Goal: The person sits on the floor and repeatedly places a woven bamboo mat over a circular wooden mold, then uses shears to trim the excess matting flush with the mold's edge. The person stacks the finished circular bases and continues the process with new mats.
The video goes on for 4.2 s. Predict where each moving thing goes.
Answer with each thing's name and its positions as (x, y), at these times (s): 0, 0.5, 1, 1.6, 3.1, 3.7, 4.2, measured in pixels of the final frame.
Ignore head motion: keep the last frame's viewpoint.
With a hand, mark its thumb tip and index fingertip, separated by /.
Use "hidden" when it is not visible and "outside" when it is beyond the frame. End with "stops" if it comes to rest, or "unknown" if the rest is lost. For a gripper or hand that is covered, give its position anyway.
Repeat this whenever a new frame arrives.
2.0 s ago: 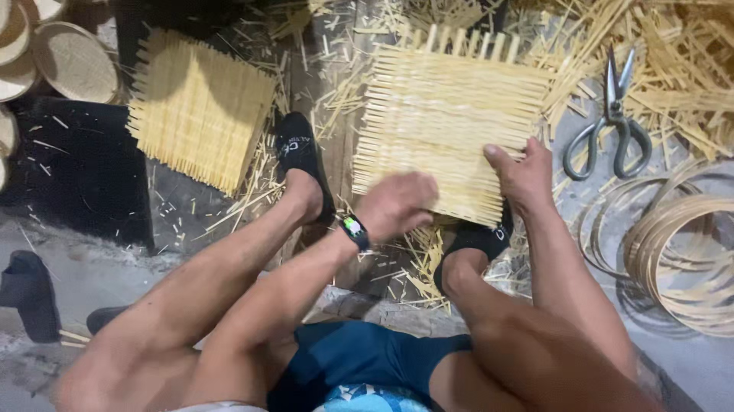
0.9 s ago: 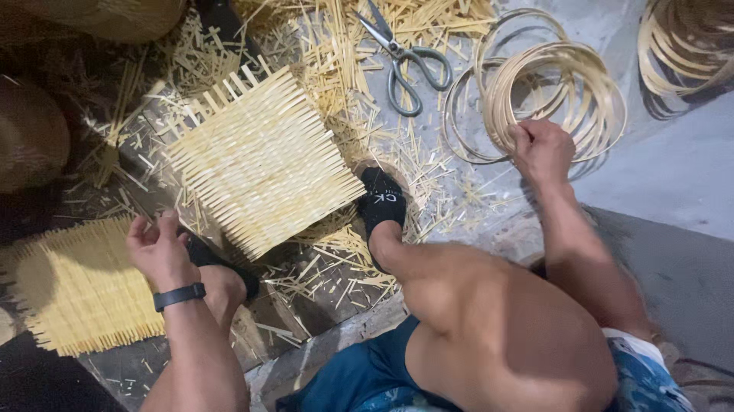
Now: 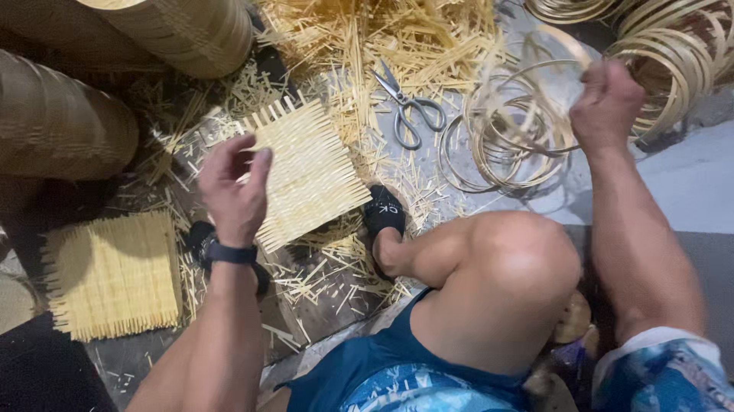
woven bamboo mat: (300, 174) (300, 174) (300, 174) (300, 174) (300, 174) (300, 174) (298, 142)
bamboo hoop: (534, 92) (432, 139) (312, 141) (290, 153) (296, 161) (294, 161) (296, 150)
left hand: (263, 153)/(254, 143) (368, 165)/(349, 126) (215, 124)/(227, 135) (204, 138)/(215, 157) (247, 179)/(245, 182) (246, 175)/(239, 173) (261, 114)/(263, 113)
right hand: (595, 79)/(582, 86) (467, 102)/(462, 114) (317, 56)/(335, 85) (309, 81)/(329, 106) (325, 134)/(327, 127) (318, 139)/(317, 121) (288, 210)/(271, 179)

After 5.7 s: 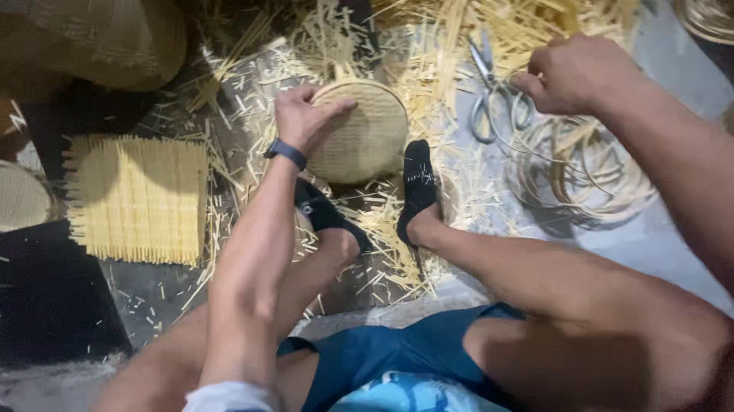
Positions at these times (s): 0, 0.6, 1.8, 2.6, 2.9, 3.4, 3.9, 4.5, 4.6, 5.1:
woven bamboo mat: (356, 133) (348, 154) (357, 143) (361, 147) (363, 147) (361, 140) (368, 141) (360, 130) stops
bamboo hoop: (356, 130) (348, 154) (357, 143) (361, 147) (363, 147) (361, 140) (368, 141) (360, 130) stops
round wooden mold: hidden (347, 152) (359, 145) (365, 149) (366, 149) (364, 141) (372, 143) (363, 132) stops
metal shears: (493, 87) (493, 87) (448, 129) (430, 123) (417, 119) (428, 113) (419, 108) (430, 105) (426, 102) (410, 97)
left hand: (347, 101)/(328, 107) (317, 186)/(314, 182) (375, 170)/(377, 124) (375, 176)/(367, 115) (373, 178)/(373, 116) (369, 170)/(353, 108) (357, 172)/(380, 113) (372, 163)/(349, 106) (369, 163)/(349, 106) (381, 173)/(379, 115)
right hand: (515, 89)/(533, 85) (521, 109)/(539, 95) (435, 149)/(449, 162) (440, 130)/(454, 121) (432, 124)/(450, 116) (438, 130)/(448, 119) (428, 121)/(455, 100) (439, 118)/(455, 118) (431, 113)/(456, 101) (436, 112)/(455, 100)

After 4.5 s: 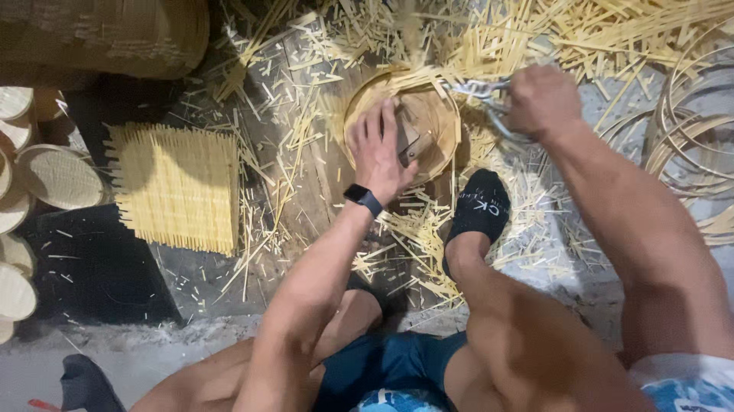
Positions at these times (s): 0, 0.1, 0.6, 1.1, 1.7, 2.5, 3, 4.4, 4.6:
woven bamboo mat: (401, 126) (401, 125) (406, 129) (400, 129) (403, 134) (397, 142) (418, 148) (392, 131) (415, 111)
bamboo hoop: (401, 126) (401, 125) (406, 129) (400, 129) (403, 134) (397, 142) (418, 148) (392, 131) (415, 111)
round wooden mold: (405, 128) (405, 128) (407, 133) (402, 129) (406, 135) (396, 142) (419, 151) (397, 131) (429, 121)
metal shears: (491, 93) (486, 91) (465, 85) (473, 90) (463, 90) (548, 61) (541, 59) stops
left hand: (413, 164)/(389, 101) (410, 164)/(389, 100) (423, 177)/(424, 110) (407, 150)/(385, 90) (399, 171)/(416, 103) (372, 98)/(355, 75) (416, 88)/(407, 88) (369, 165)/(365, 155) (391, 149)/(382, 118)
right hand: (500, 108)/(521, 107) (491, 102)/(525, 87) (497, 102)/(524, 86) (501, 98)/(517, 82) (484, 104)/(521, 83) (526, 75)/(593, 56) (453, 125)/(463, 128) (448, 150)/(461, 126) (423, 149)/(429, 121)

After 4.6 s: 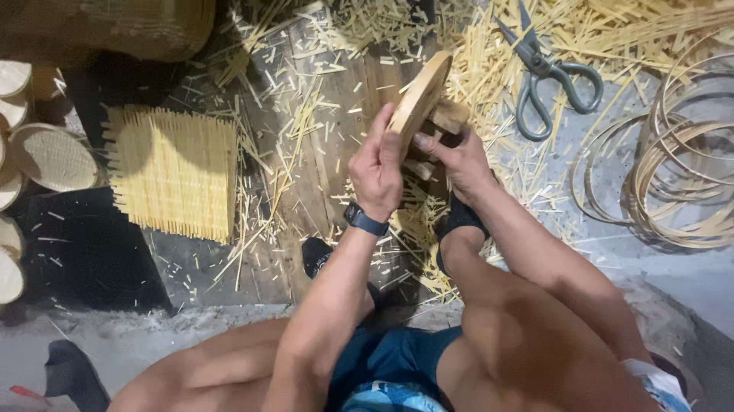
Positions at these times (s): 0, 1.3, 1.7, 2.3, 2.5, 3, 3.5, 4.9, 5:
woven bamboo mat: (417, 103) outside hidden hidden hidden hidden hidden hidden hidden
bamboo hoop: (417, 103) outside hidden hidden hidden hidden hidden hidden hidden
round wooden mold: (430, 114) (539, 113) (539, 113) (511, 88) (437, 90) (400, 104) (400, 104) hidden hidden
woven bamboo mat: (172, 173) (172, 173) (172, 173) (172, 173) (172, 173) (157, 156) (129, 126) (409, 100) (407, 101)
left hand: (393, 139)/(385, 109) (390, 64)/(402, 63) unknown
right hand: (424, 141)/(430, 116) (527, 121)/(577, 101) (526, 120)/(575, 105) (546, 97)/(529, 84) (515, 90)/(476, 88) (462, 137)/(450, 148) (482, 122)/(470, 132) (475, 121)/(485, 113) (463, 112)/(470, 99)

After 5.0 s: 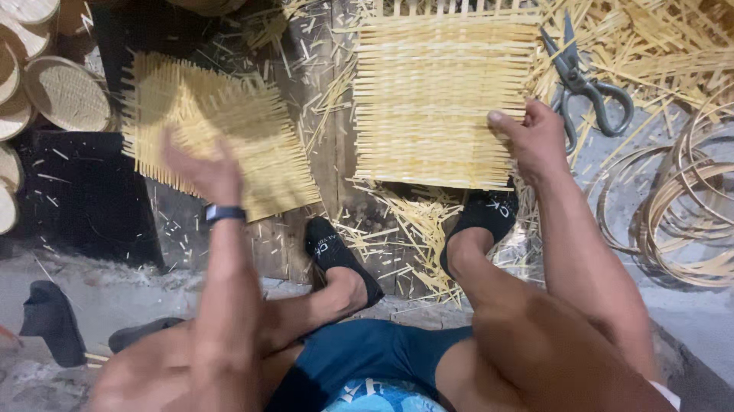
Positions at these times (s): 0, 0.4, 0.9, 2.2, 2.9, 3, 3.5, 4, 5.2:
woven bamboo mat: (443, 98) (430, 103) (414, 114) stops
bamboo hoop: hidden hidden hidden (504, 265) (401, 129) (392, 43) (421, 133) (426, 112) (420, 125)
left hand: (223, 135)/(169, 126) (368, 119)/(359, 114) (345, 136)/(327, 117) (412, 153)/(456, 155) (290, 87)/(327, 114) (265, 75)/(297, 84) (316, 61)/(321, 93) (364, 104)/(358, 95) (364, 107)/(359, 103)
right hand: (494, 120)/(503, 108) (478, 126)/(492, 109) (550, 132)/(575, 124) (493, 161)/(503, 153) (492, 78)/(499, 46) (598, 28)/(534, 50) (527, 68)/(507, 100) (492, 96)/(498, 83) (482, 106)/(489, 100)

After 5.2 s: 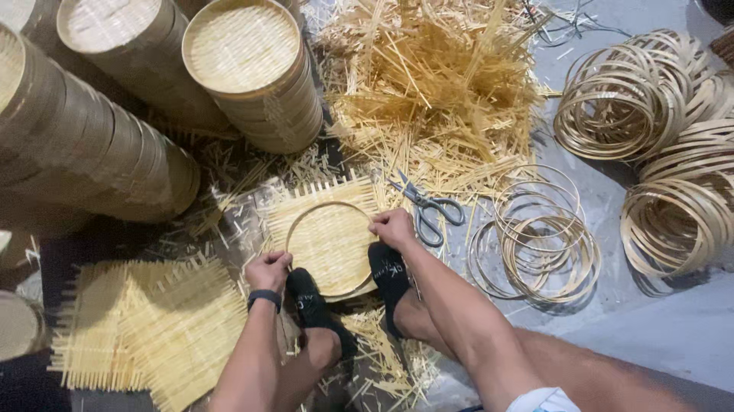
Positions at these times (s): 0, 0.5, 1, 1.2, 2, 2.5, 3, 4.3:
round wooden mold: hidden hidden hidden hidden hidden hidden (333, 250) (344, 240)
metal shears: (421, 204) (421, 204) (421, 204) (421, 204) (421, 204) (421, 204) (420, 201) (404, 228)
bamboo hoop: (335, 251) (330, 242) (331, 247) (331, 244) (332, 246) (327, 227) (333, 250) (344, 240)
left hand: (291, 251)/(286, 250) (304, 221)/(298, 212) (321, 199)/(322, 198) (321, 201)/(321, 200) (304, 193)/(299, 218) (327, 205)/(309, 195) (336, 295)/(319, 263) (355, 273)/(355, 214)
right hand: (370, 226)/(373, 222) (332, 268)/(331, 224) (326, 296)/(319, 259) (330, 233)/(327, 217) (446, 193)/(450, 193) (567, 291)/(551, 298) (432, 224)/(441, 213) (410, 237)/(426, 229)

